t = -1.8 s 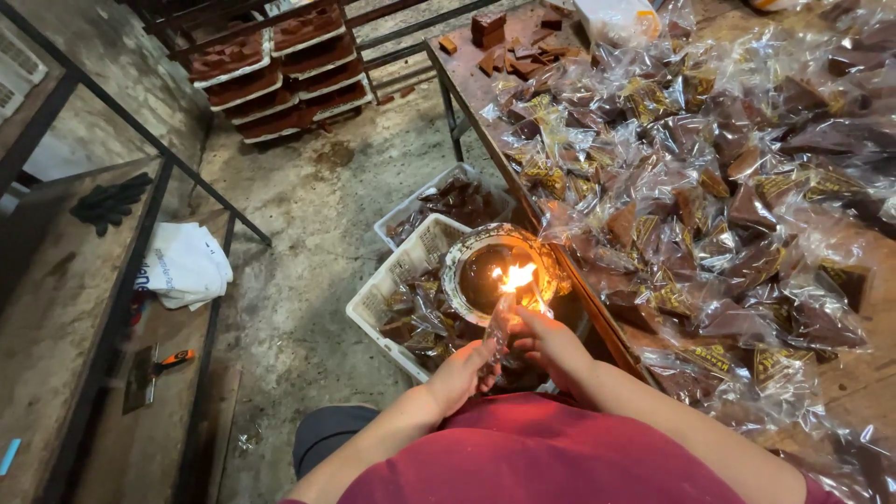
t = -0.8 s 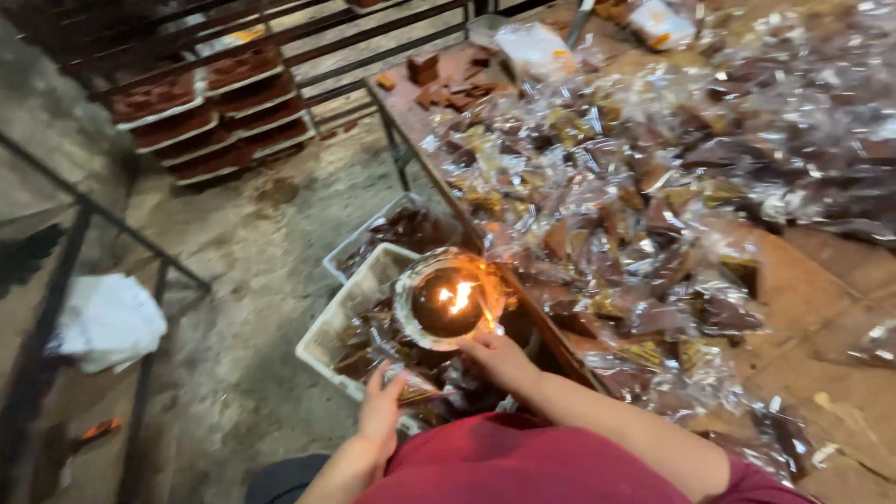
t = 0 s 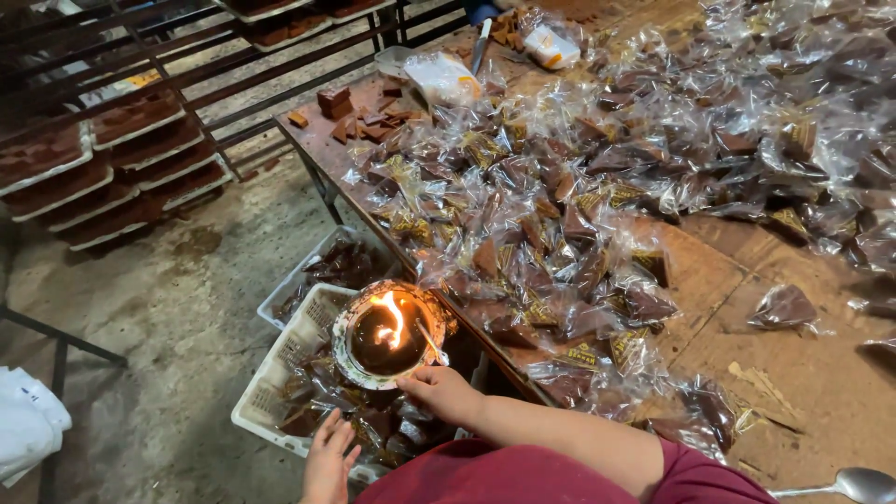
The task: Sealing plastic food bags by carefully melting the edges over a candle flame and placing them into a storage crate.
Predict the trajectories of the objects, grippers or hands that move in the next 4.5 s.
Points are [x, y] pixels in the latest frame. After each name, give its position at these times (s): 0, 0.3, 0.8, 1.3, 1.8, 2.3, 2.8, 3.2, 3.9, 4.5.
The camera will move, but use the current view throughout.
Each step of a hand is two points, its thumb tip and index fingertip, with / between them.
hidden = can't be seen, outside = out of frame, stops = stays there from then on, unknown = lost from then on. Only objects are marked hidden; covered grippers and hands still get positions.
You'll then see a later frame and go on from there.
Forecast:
clear bag with brown triangular food: hidden hidden hidden hidden hidden hidden [485, 268] [376, 431] [370, 414] [385, 433]
left hand: [346, 420]/[338, 410] [344, 422]/[336, 410] [342, 421]/[337, 410] [344, 421]/[339, 410] [343, 422]/[338, 410] [342, 426]/[336, 413] [340, 423]/[339, 411] [333, 421]/[387, 410] [361, 420]/[355, 403] [371, 421]/[373, 418]
right hand: [397, 381]/[421, 397] [396, 381]/[415, 400] [395, 381]/[419, 399] [396, 380]/[414, 400] [396, 382]/[417, 401] [412, 357]/[416, 357] [476, 290]/[487, 280] [400, 426]/[395, 426] [409, 359]/[418, 374] [396, 419]/[373, 402]

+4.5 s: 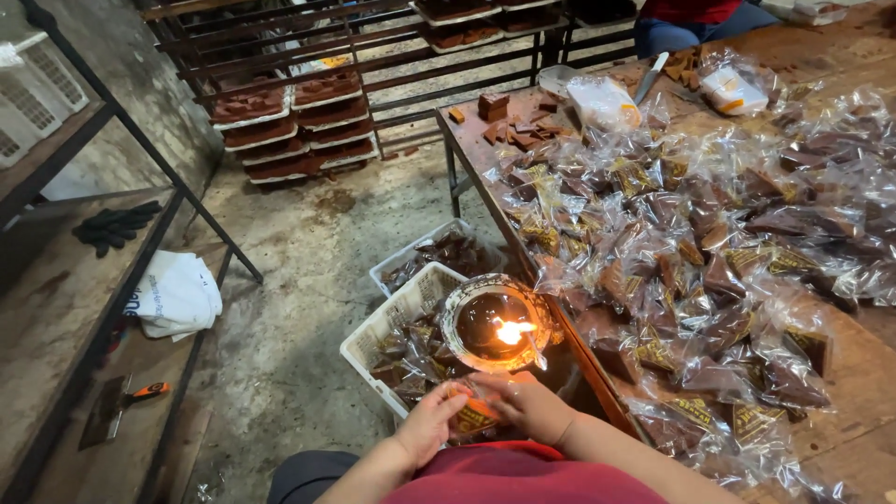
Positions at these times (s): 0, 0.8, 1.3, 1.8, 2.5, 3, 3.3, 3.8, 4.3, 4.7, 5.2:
clear bag with brown triangular food: [475, 410] [473, 398] [484, 407] [487, 395] [491, 371] [492, 374] [487, 393] hidden hidden hidden hidden
clear bag with brown triangular food: [612, 346] [612, 346] [612, 346] [612, 346] [612, 346] [612, 346] [612, 346] [609, 334] [606, 320] [484, 405] [482, 420]
left hand: [464, 396]/[466, 394] [453, 388]/[446, 401] [503, 438]/[490, 406] [494, 426]/[484, 403] [487, 384]/[496, 398] [488, 385]/[497, 399] [483, 404]/[480, 375] [457, 400]/[433, 389] [460, 395]/[465, 388] [459, 403]/[459, 385] [481, 414]/[475, 401]
right hand: [490, 401]/[472, 379] [494, 383]/[519, 396] [518, 351]/[513, 359] [516, 350]/[508, 346] [554, 335]/[543, 349] [527, 348]/[518, 363] [500, 372]/[502, 382] [567, 332]/[574, 326] [569, 335]/[593, 313] [511, 381]/[511, 366] [502, 383]/[499, 367]

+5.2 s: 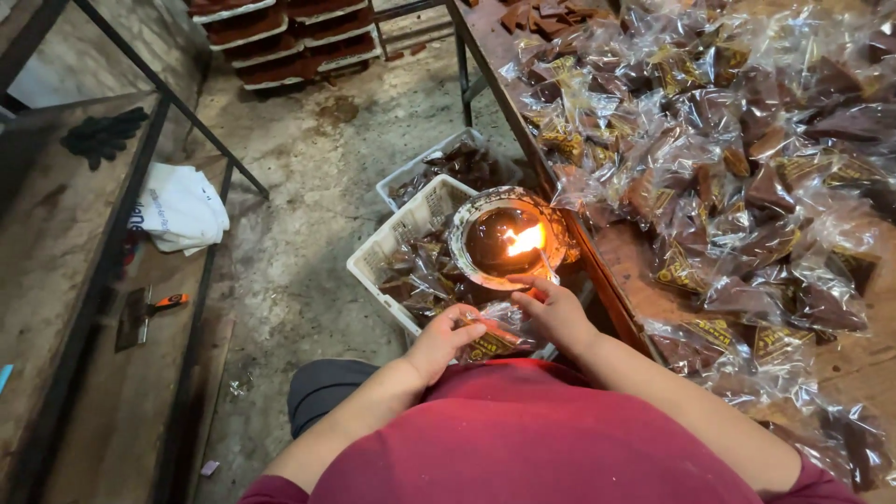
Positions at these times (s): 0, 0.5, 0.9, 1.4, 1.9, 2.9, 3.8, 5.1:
clear bag with brown triangular food: [490, 335] [485, 329] [494, 334] [494, 329] [498, 326] [494, 331] [490, 321] [502, 305]
left hand: [488, 329]/[483, 316] [469, 313]/[468, 309] [507, 347]/[504, 325] [503, 355]/[498, 323] [495, 329]/[497, 311] [505, 350]/[497, 328] [501, 344]/[488, 321] [501, 320]/[500, 311]
right hand: [511, 299]/[509, 283] [500, 315]/[512, 328] [494, 294]/[506, 314] [515, 280]/[508, 285] [492, 302]/[486, 300] [513, 299]/[513, 305] [536, 269]/[523, 269] [512, 285]/[512, 288]

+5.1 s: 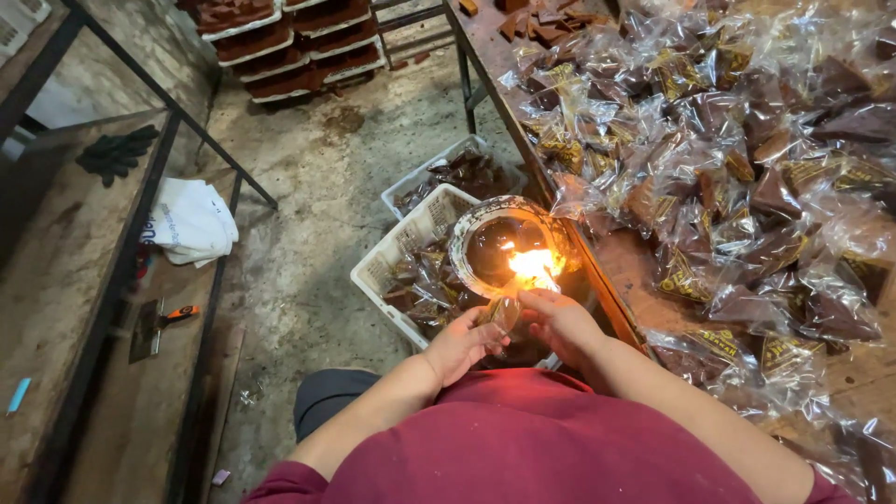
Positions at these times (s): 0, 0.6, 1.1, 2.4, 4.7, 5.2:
left hand: [501, 327]/[500, 317] [494, 336]/[488, 301] [390, 316]/[372, 317] [378, 335]/[393, 339] [357, 323]/[364, 320] [351, 350]/[341, 344]
right hand: [510, 291]/[512, 294] [497, 327]/[508, 343] [508, 318]/[519, 334] [589, 252]/[584, 241] unknown

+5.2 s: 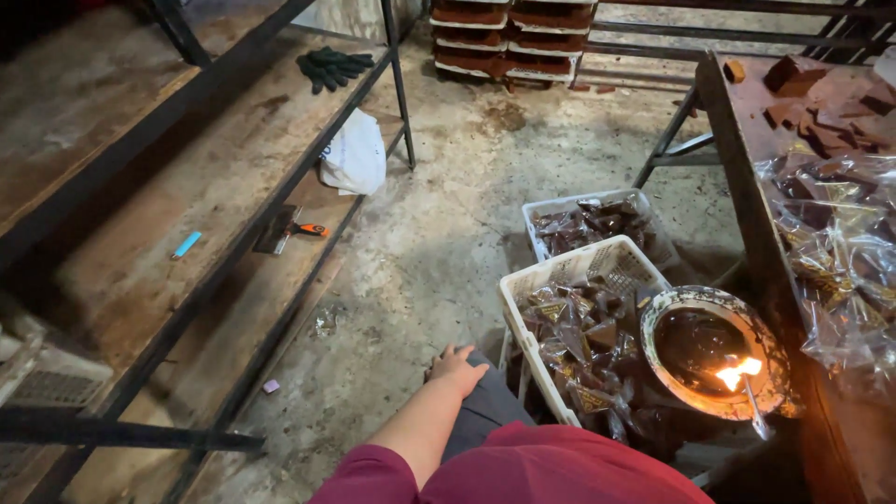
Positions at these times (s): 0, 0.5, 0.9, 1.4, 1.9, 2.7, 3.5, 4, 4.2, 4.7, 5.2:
clear bag with brown triangular food: hidden hidden hidden outside outside [825, 442] [696, 435] [691, 455] stops
left hand: [487, 364]/[471, 349] [474, 353]/[467, 354] [464, 351]/[463, 353] [461, 353]/[455, 351] [490, 384]/[468, 360] [743, 498]/[753, 392] [710, 468]/[692, 415] [697, 467]/[695, 428] [687, 455]/[685, 425] [683, 452]/[681, 426] [696, 436]/[697, 436]

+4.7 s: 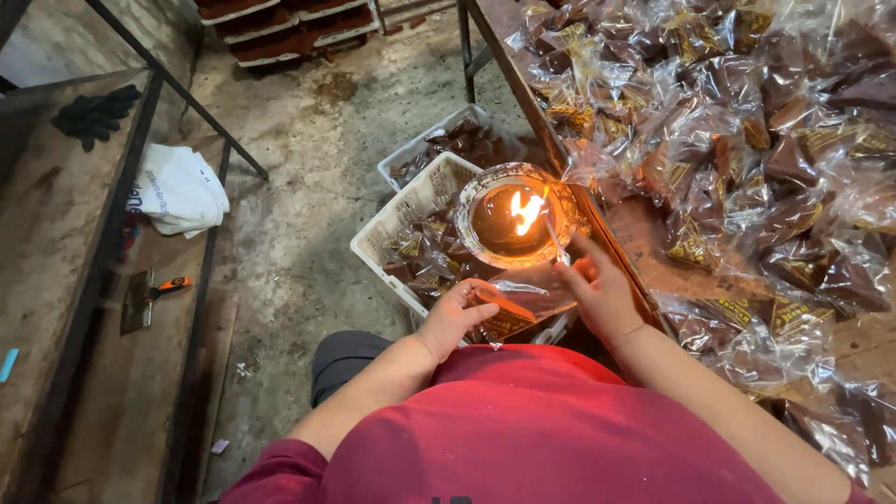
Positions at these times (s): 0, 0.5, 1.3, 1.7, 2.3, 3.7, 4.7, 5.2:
clear bag with brown triangular food: [510, 308] [507, 306] [528, 306] [529, 285] [543, 283] hidden hidden hidden
clear bag with brown triangular food: [689, 239] [689, 239] [689, 239] [689, 239] [689, 239] [507, 302] [515, 304] [520, 306]
left hand: [497, 308]/[493, 289] [493, 291]/[496, 291] [540, 325]/[541, 306] [532, 276]/[548, 291] [540, 289]/[548, 299] [513, 307]/[512, 286] [499, 286]/[493, 281] [534, 334]/[521, 303]
right hand: [555, 270]/[568, 233] [533, 304]/[539, 303] [531, 285]/[526, 291] [588, 248]/[576, 246] [550, 270]/[545, 273] [521, 315]/[529, 264] [538, 280]/[543, 298] [558, 265]/[556, 255]

